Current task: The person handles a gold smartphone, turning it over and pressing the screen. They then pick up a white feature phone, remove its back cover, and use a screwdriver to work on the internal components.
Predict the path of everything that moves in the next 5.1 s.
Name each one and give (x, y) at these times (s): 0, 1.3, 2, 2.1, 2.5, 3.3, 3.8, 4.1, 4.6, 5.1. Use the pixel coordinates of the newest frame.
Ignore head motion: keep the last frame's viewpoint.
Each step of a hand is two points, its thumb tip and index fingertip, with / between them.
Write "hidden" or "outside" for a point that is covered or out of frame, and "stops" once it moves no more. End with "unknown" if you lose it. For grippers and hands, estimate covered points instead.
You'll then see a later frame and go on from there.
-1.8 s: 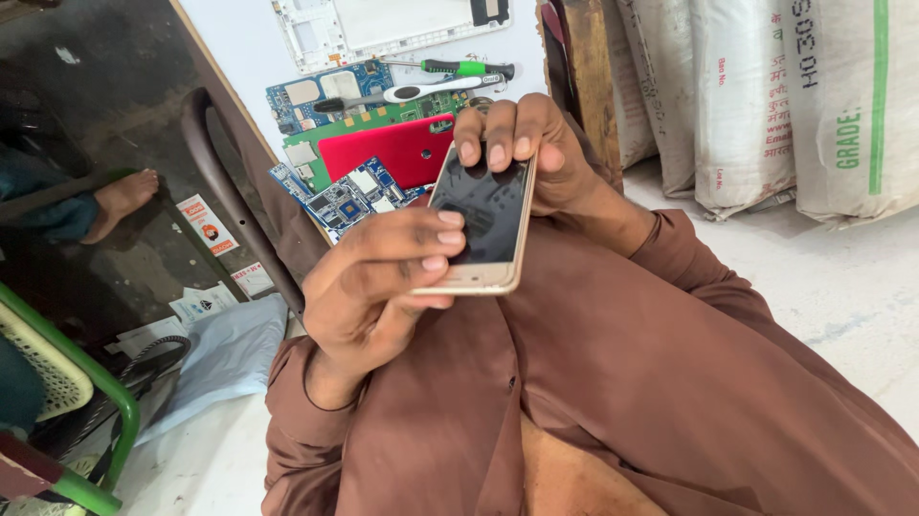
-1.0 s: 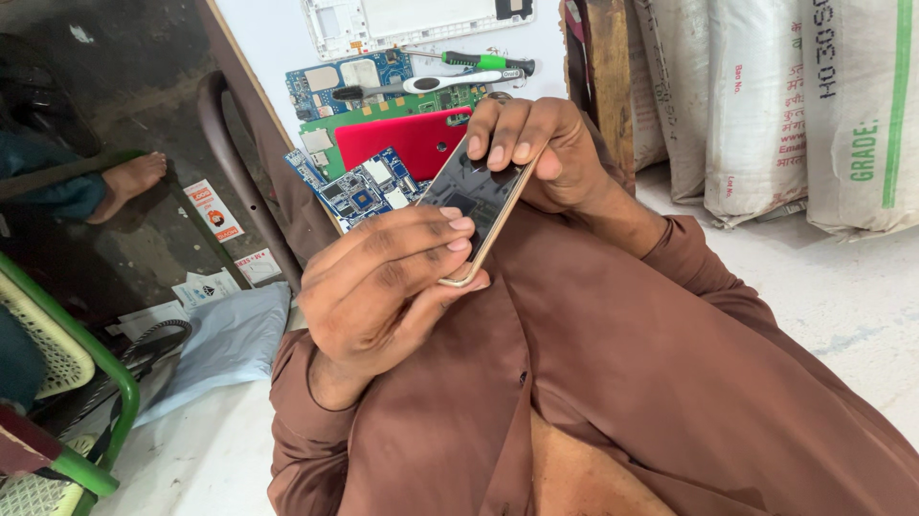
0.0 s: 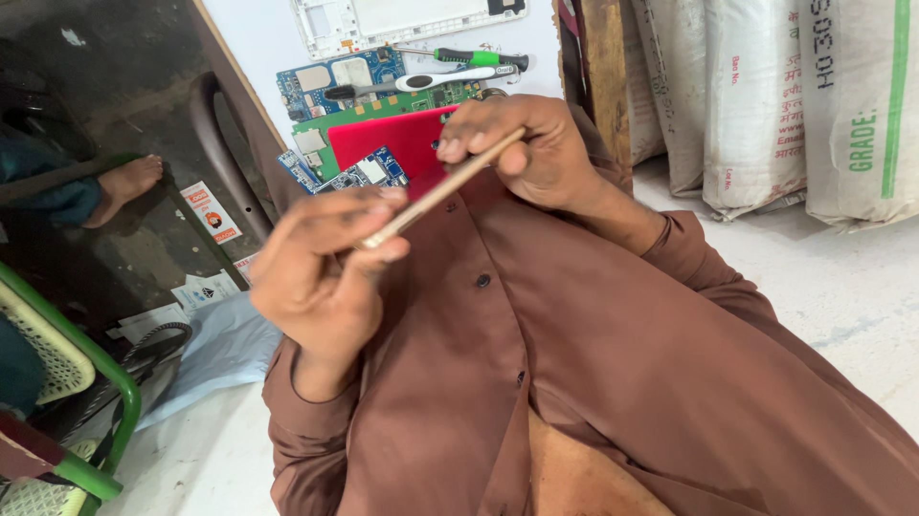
gold ASUS smartphone: (442, 188) (432, 188) (452, 196) (460, 191) (454, 174) (453, 191) (451, 205) (457, 212) (449, 219) (429, 216)
left hand: (404, 229)/(382, 215) (397, 282)/(366, 253) (449, 277)/(432, 266) (448, 268)/(434, 246) (399, 199)/(399, 171) (404, 211)/(407, 195) (413, 225)/(412, 201) (429, 242)/(418, 210) (409, 235)/(408, 223) (370, 240)/(364, 228)
right hand: (515, 167)/(482, 150) (499, 169)/(471, 80) (490, 136)/(470, 155) (499, 132)/(477, 150) (508, 140)/(493, 138) (490, 179)/(482, 167) (473, 209)/(467, 178) (479, 216)/(481, 184) (478, 222)/(479, 191) (499, 193)/(485, 176)

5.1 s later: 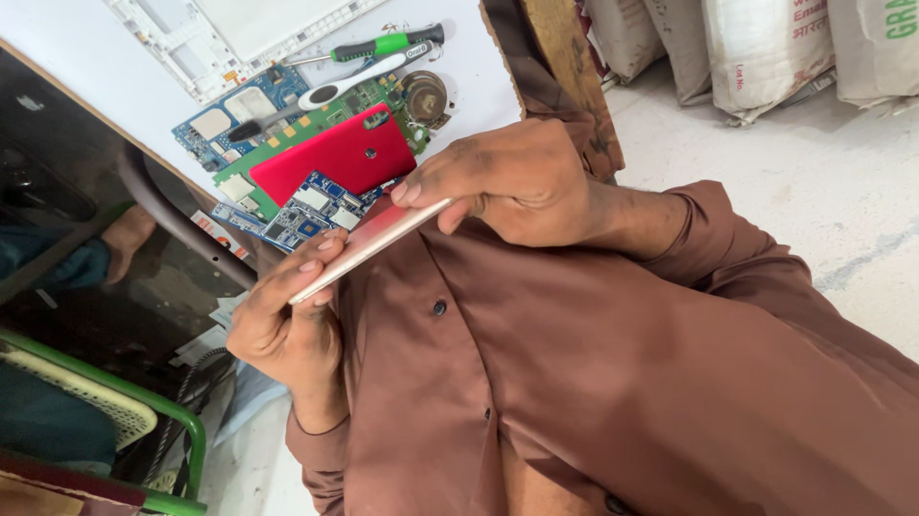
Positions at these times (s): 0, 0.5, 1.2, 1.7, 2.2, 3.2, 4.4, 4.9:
gold ASUS smartphone: (373, 241) (348, 239) (377, 267) (383, 272) (364, 191) (374, 183) (372, 161) (394, 211)
left hand: (318, 281)/(314, 265) (277, 289)/(275, 263) (341, 240)/(336, 216) (354, 227)/(354, 223) (330, 237)/(318, 226) (314, 235)/(299, 207) (394, 243)/(295, 182) (395, 271)/(358, 247)
right hand: (443, 198)/(416, 187) (416, 243)/(394, 194) (432, 320)/(378, 268) (453, 327)/(409, 290) (419, 193)/(363, 124) (433, 144)/(401, 115) (405, 161)/(389, 163) (420, 210)/(403, 203)

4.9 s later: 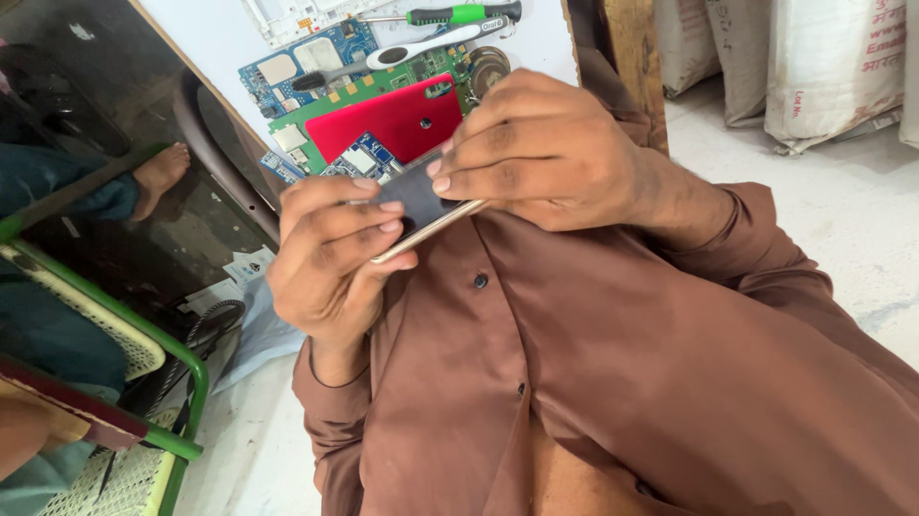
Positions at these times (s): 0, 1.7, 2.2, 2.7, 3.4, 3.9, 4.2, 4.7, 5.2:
gold ASUS smartphone: (431, 196) (463, 208) (459, 204) (461, 202) (456, 206) (464, 192) (456, 196) (454, 198) (471, 213)
small SIM card tray: hidden hidden hidden (437, 67) (435, 231) (442, 230) (443, 232) (442, 230) hidden
left hand: (423, 254)/(391, 227) (429, 249)/(406, 234) (421, 253)/(397, 235) (424, 250)/(403, 230) (441, 234)/(417, 211) (442, 229)/(417, 215) (442, 231)/(416, 217) (449, 233)/(419, 215) (459, 247)/(425, 225)
right hand: (456, 198)/(442, 189) (474, 149)/(470, 114) unknown

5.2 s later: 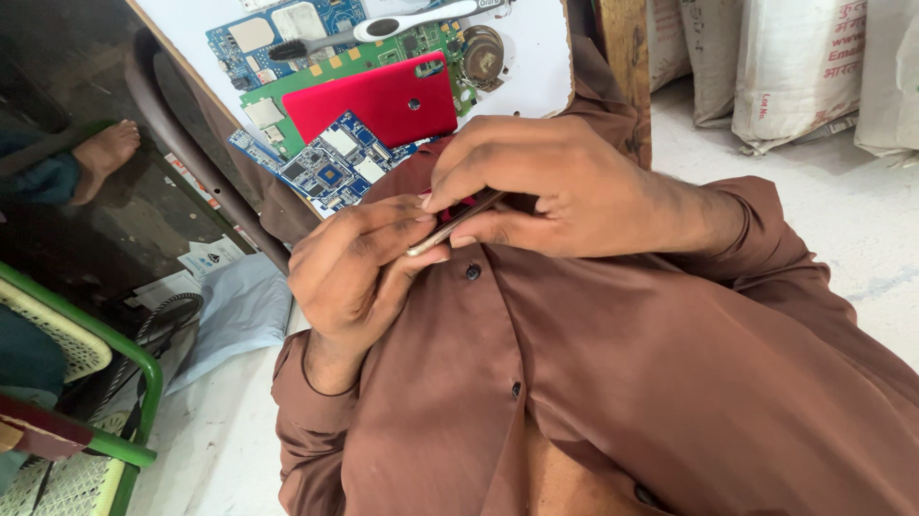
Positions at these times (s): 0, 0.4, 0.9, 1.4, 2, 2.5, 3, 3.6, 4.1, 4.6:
gold ASUS smartphone: (467, 209) (481, 207) (475, 192) (441, 205) (373, 115) (379, 128) (394, 96) (385, 46) (226, 73) (252, 90)
left hand: (451, 244)/(418, 220) (461, 252)/(429, 223) (446, 246)/(415, 223) (418, 272)/(381, 232) (382, 200)/(330, 97) (347, 137)/(340, 80) (375, 95)/(346, 34) (393, 95)/(363, 37) (158, 97)/outside (190, 137)/outside
right hand: (461, 238)/(438, 201) (464, 243)/(451, 212) (462, 222)/(449, 188) (512, 245)/(427, 159) (426, 190)/(425, 38) (418, 195)/(394, 152) (418, 158)/(395, 122) (408, 106)/(394, 40) (396, 155)/(371, 109) (392, 139)/(375, 94)

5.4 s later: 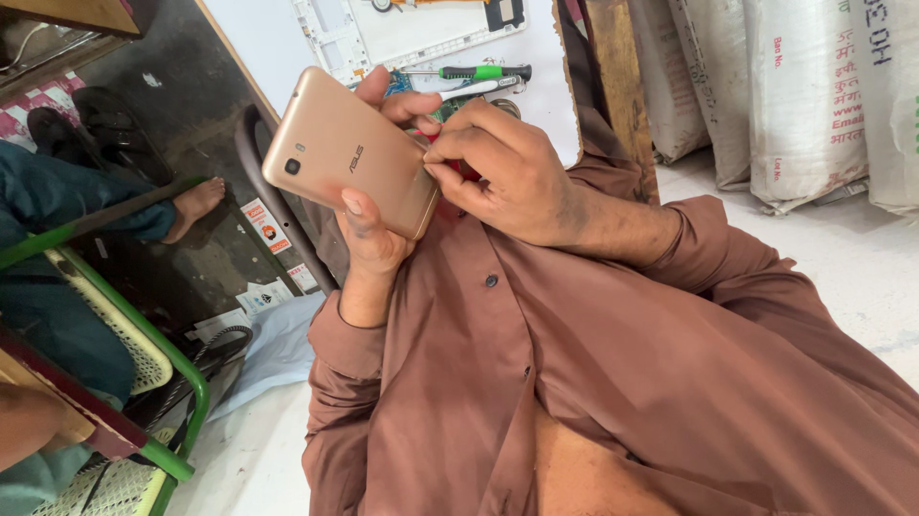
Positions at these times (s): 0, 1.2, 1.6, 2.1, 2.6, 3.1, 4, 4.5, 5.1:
gold ASUS smartphone: (355, 155) (325, 156) (332, 164) (343, 185) (317, 189) (329, 159) (356, 155) (362, 150) (379, 137)
left hand: (357, 203)/(380, 84) (265, 187)/(344, 79) (288, 208)/(349, 86) (395, 187)/(357, 111) (371, 204)/(328, 122) (289, 278)/(344, 86) (273, 200)/(380, 107) (276, 192)/(379, 102) (370, 158)/(408, 92)

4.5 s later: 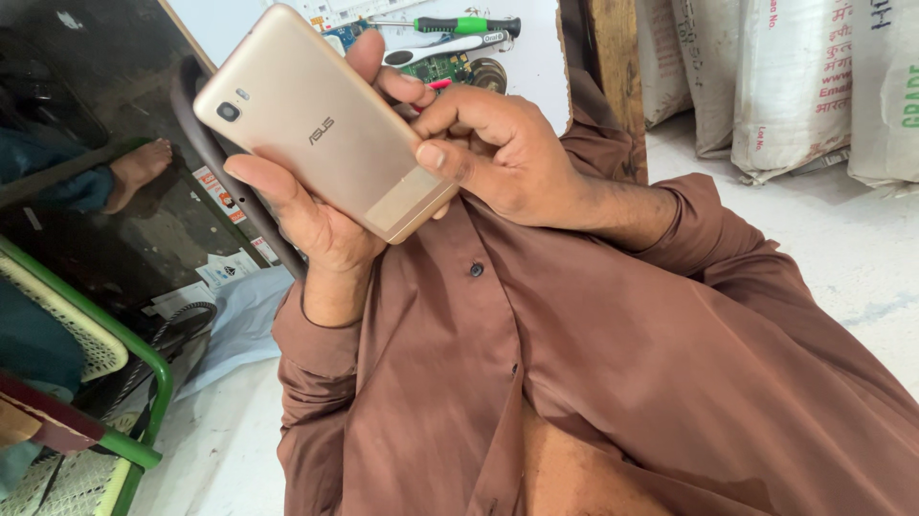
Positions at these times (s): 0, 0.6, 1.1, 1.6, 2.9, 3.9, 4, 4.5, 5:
gold ASUS smartphone: (330, 126) (349, 111) (311, 130) (346, 122) outside outside outside outside outside
left hand: (232, 174)/(348, 69) (340, 139)/(381, 57) (306, 141)/(317, 16) (360, 126)/(357, 64) (255, 182)/(200, 165) (257, 186)/(217, 188) (258, 188)/(220, 192) stops
right hand: (431, 152)/(416, 148) (414, 174)/(404, 144) (394, 221)/(352, 147) (434, 162)/(402, 68) outside outside outside outside outside

